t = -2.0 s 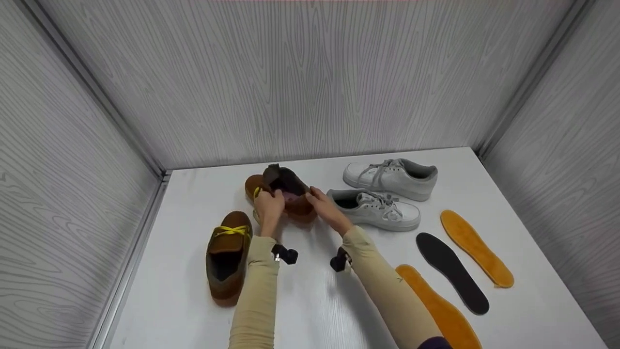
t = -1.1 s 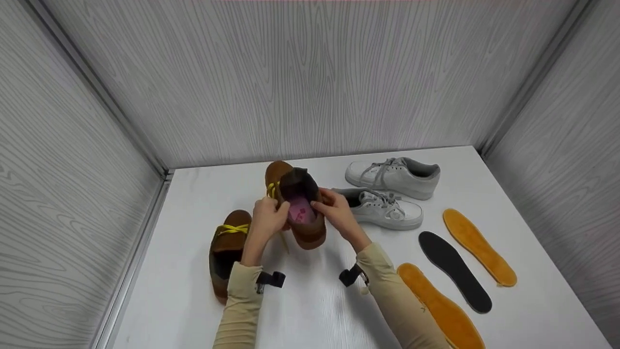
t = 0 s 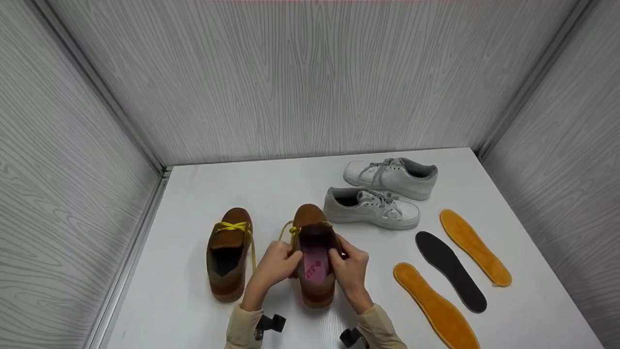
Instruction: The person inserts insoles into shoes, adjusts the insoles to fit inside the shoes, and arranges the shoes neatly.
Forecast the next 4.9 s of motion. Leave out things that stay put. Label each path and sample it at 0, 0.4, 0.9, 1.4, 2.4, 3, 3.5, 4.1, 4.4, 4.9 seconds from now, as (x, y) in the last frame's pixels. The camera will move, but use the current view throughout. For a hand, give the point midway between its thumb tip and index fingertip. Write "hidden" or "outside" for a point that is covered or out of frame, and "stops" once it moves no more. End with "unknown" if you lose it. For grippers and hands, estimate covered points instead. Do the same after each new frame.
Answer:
left hand: (291, 254) (295, 261) (297, 261) (298, 263) (297, 263) (301, 249) (302, 250) (305, 239) (333, 243) (377, 267)
right hand: (330, 236) (333, 244) (335, 246) (333, 246) (330, 245) (330, 246) (330, 247) (348, 236) (378, 228) (430, 235)

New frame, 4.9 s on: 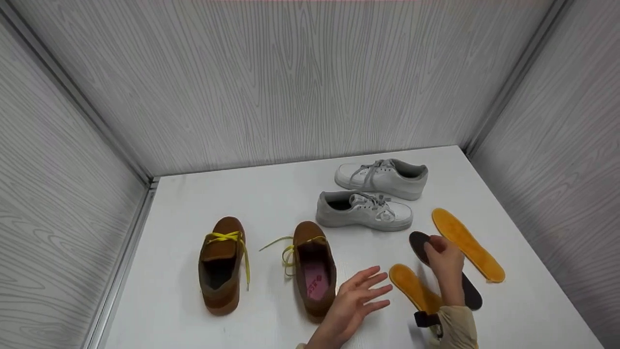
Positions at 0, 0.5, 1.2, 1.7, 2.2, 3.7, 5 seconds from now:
black insole: (445, 269) (445, 267) (445, 264) (438, 257) (413, 258) (375, 274) (346, 290)
left hand: (373, 271) (374, 277) (369, 275) (371, 273) (365, 265) (357, 267) (317, 240)
right hand: (423, 236) (438, 258) (438, 256) (429, 251) (407, 250) (367, 262) (332, 268)

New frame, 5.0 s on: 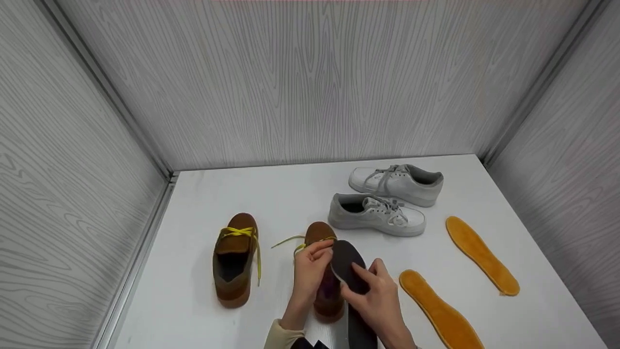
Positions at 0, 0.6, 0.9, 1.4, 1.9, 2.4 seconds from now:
black insole: (356, 289) (348, 298) (346, 304) (334, 304) (327, 300) (323, 289)
left hand: (329, 240) (318, 237) (310, 234) stops
right hand: (343, 268) (335, 275) (333, 282) (322, 293) (319, 283) (318, 266)

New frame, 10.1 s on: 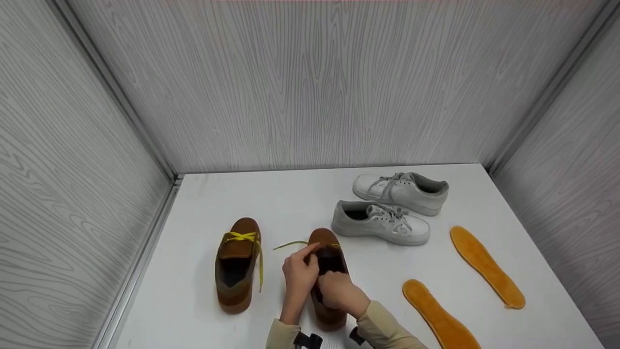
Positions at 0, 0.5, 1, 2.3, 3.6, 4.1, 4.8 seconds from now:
brown leather shoe with yellow laces: (328, 276) (328, 278) (327, 278) (327, 277) (329, 277) (316, 269) (291, 260)
black insole: (329, 268) (329, 284) (329, 282) (328, 281) (330, 281) (317, 273) (292, 265)
left hand: (312, 243) (309, 246) (309, 264) (308, 266) (309, 272) (296, 268) (264, 268)
right hand: (321, 285) (325, 262) (339, 260) (339, 272) (339, 265) (328, 257) (302, 252)

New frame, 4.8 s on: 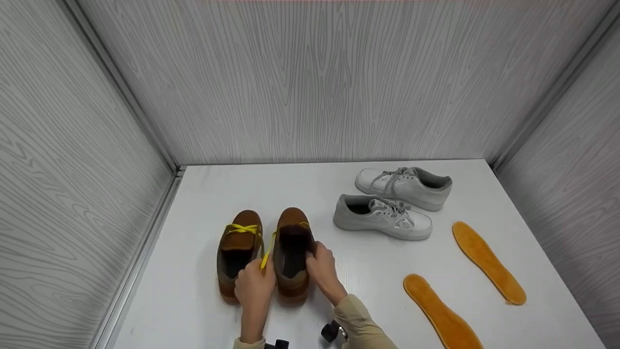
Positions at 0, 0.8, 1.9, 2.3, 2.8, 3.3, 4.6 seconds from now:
brown leather shoe with yellow laces: (293, 253) (280, 252) stops
black insole: (294, 258) (281, 257) stops
left hand: (265, 261) (240, 260) (256, 250) (284, 245) (297, 237) (319, 222) (341, 193)
right hand: (303, 245) (291, 243) (289, 250) (290, 244) (308, 230) (348, 216) (362, 214)

